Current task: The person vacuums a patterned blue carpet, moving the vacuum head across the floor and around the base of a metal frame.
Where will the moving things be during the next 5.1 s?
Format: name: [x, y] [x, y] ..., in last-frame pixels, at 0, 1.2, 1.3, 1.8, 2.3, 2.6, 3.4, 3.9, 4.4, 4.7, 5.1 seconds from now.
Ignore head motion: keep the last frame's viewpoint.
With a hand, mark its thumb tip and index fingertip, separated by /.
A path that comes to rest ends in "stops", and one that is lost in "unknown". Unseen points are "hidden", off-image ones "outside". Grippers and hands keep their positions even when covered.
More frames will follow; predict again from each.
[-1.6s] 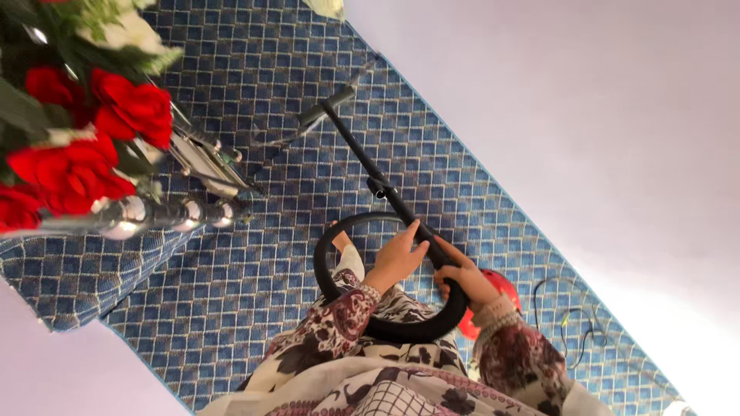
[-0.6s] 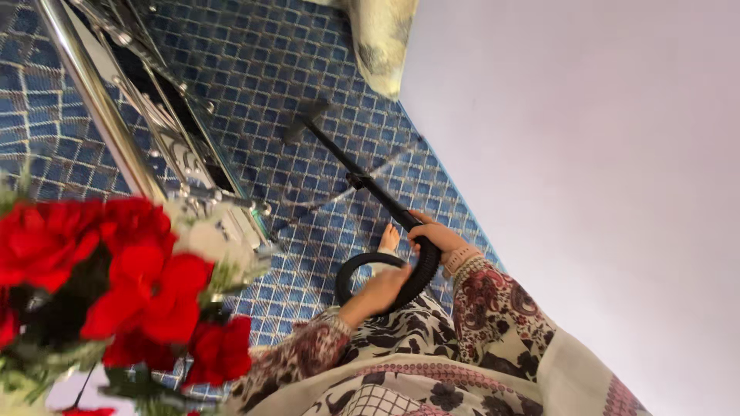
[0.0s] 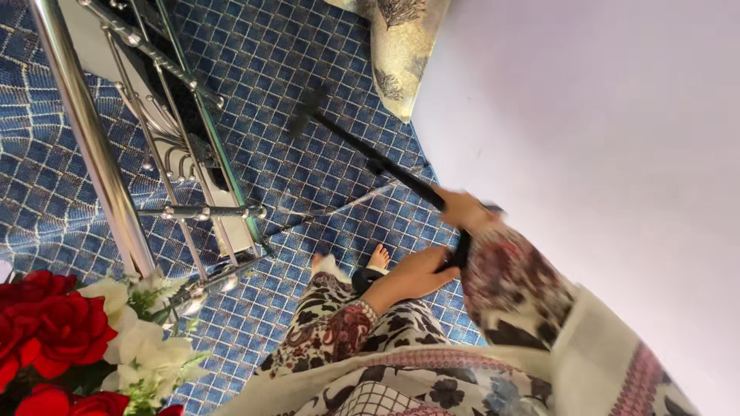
black vacuum wand with floor head and hose: [379, 159] [311, 50] [304, 39] outside outside outside outside [265, 5] [288, 31] outside outside
red vacuum canister: hidden hidden hidden hidden hidden hidden hidden [325, 210] [361, 203] stops
left hand: [452, 266]/[440, 257] [363, 135]/[364, 141] [355, 125]/[352, 128] [340, 49]/[329, 65] outside/[295, 15] [287, 9]/outside outside [298, 73]/[310, 54] [309, 98]/[325, 85] [290, 22]/[300, 5] outside
right hand: [443, 221]/[437, 187] [375, 125]/[368, 99] [362, 113]/[363, 89] [335, 14]/[340, 29] outside [366, 21]/[373, 35] outside [282, 41]/[290, 58] [293, 84]/[316, 80] [277, 8]/[294, 2] outside

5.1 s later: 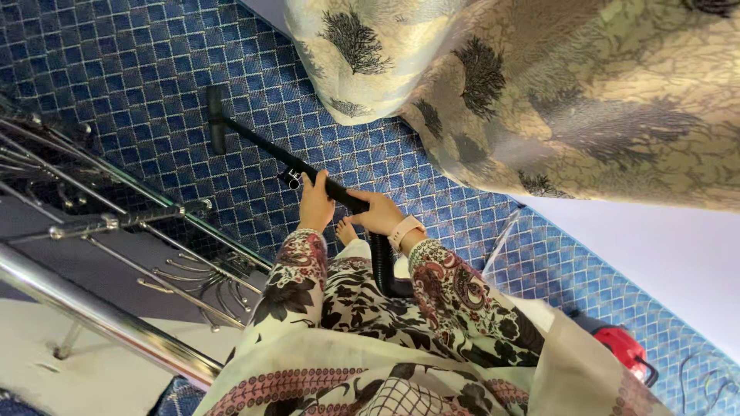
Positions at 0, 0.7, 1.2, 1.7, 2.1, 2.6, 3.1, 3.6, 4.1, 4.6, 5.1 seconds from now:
black vacuum wand with floor head and hose: [298, 166] [450, 262] [395, 215] [265, 125] [244, 106] [361, 178] [348, 185] [315, 188] [232, 115] [272, 168] [335, 231]
left hand: [333, 197]/[327, 171] [476, 309]/[495, 291] [413, 254]/[422, 230] [300, 165]/[298, 152] [282, 146]/[279, 135] [399, 235]/[401, 230] [379, 217]/[380, 213] [357, 245]/[364, 237] [300, 182]/[296, 155] [347, 221]/[342, 201] [419, 283]/[413, 266]
right hand: [354, 220]/[351, 192] [530, 368]/[528, 333] [447, 297]/[443, 261] [301, 187]/[301, 159] [272, 168]/[273, 140] [420, 285]/[428, 229] [413, 272]/[416, 252] [389, 295]/[374, 237] [304, 195]/[293, 155] [360, 237]/[346, 201] [443, 307]/[423, 266]

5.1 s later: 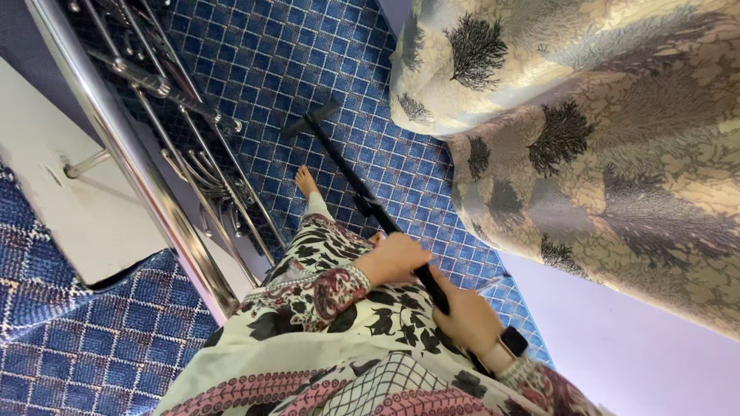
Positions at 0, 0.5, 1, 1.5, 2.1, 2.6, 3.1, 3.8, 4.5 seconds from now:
black vacuum wand with floor head and hose: [368, 198] [290, 89] [237, 39] [328, 156] [305, 118] [215, 22] [295, 77] [338, 141] outside
left hand: [416, 282]/[418, 264] [339, 151]/[343, 130] [284, 108]/[280, 70] [372, 215]/[377, 195] [345, 175]/[347, 151] [262, 97]/[260, 69] [342, 150]/[346, 127] [366, 218]/[368, 205] [290, 59]/[303, 42]
right hand: [436, 309]/[434, 265] [353, 168]/[343, 134] [296, 111]/[284, 81] [406, 252]/[397, 207] [374, 200]/[363, 158] [269, 98]/[264, 64] [361, 160]/[350, 115] [376, 251]/[380, 207] [296, 48]/[297, 17]

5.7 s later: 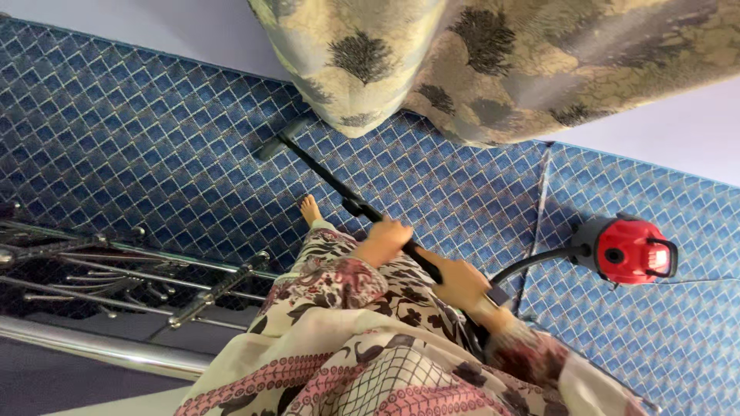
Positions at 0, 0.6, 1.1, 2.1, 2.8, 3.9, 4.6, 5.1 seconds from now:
black vacuum wand with floor head and hose: [356, 201] [220, 92] [303, 145] [291, 151] [196, 139] [246, 173] [190, 196] [308, 219]
left hand: [400, 245]/[404, 238] [281, 124]/[276, 117] [363, 182]/[363, 166] [358, 179]/[349, 158] [270, 163]/[254, 146] [315, 181]/[307, 173] [270, 208]/[261, 196] [391, 225]/[383, 220]
right hand: [434, 287]/[418, 246] [291, 130]/[262, 104] [393, 201]/[363, 170] [390, 194]/[362, 166] [293, 174]/[260, 153] [346, 196]/[320, 169] [290, 222]/[249, 190] [426, 243]/[386, 212]

